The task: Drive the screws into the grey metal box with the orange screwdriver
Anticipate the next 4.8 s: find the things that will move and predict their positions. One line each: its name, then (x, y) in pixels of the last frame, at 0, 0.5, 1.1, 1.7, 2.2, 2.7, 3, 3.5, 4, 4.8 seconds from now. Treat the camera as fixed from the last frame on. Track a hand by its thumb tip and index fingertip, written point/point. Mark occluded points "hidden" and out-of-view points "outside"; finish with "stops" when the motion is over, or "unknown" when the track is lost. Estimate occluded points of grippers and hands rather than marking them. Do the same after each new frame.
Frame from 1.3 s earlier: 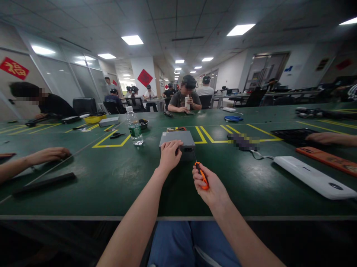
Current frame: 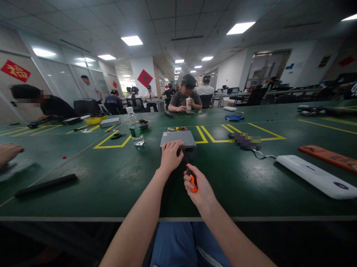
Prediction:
orange and black screwdriver: (190, 174) (189, 170) (184, 166) (187, 169) (191, 167) stops
left hand: (181, 151)/(185, 145) (186, 154)/(186, 153) (185, 153)/(185, 153) (181, 153)/(187, 145) stops
right hand: (188, 166)/(190, 168) (188, 166)/(186, 164) (194, 180)/(176, 175) (187, 179)/(178, 179) (190, 173)/(184, 173) (193, 168)/(187, 169) (193, 167)/(185, 167) (193, 169)/(187, 169) (192, 171)/(187, 171) (192, 170)/(189, 171)

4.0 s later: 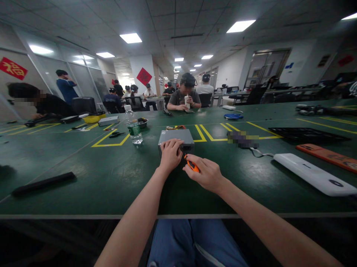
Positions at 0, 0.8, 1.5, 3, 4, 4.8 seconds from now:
right hand: (190, 169)/(185, 169) (190, 168)/(187, 169) (188, 164)/(189, 163) (184, 183)/(183, 169) (187, 178)/(185, 171) (187, 180)/(190, 174)

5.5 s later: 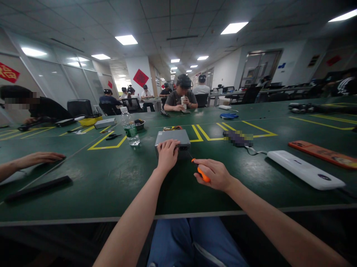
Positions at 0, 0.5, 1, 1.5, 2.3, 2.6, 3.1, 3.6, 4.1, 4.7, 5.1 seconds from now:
right hand: (196, 175)/(196, 171) (197, 172)/(197, 169) (194, 183)/(191, 168) (200, 174)/(195, 172) (199, 177)/(196, 171) (198, 174)/(198, 170) (199, 173)/(198, 169) (199, 171)/(198, 166) (200, 173)/(197, 170) (201, 168)/(198, 167) (201, 168)/(197, 168)

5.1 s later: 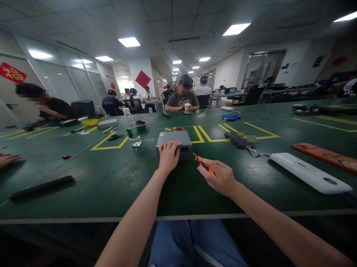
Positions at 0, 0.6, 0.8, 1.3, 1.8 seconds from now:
orange and black screwdriver: (202, 162) (200, 163) (199, 164) (199, 163) (195, 165)
right hand: (202, 169)/(198, 169) (199, 171)/(199, 169) (199, 172)/(198, 169) (198, 172)/(197, 169) (194, 174)/(194, 172)

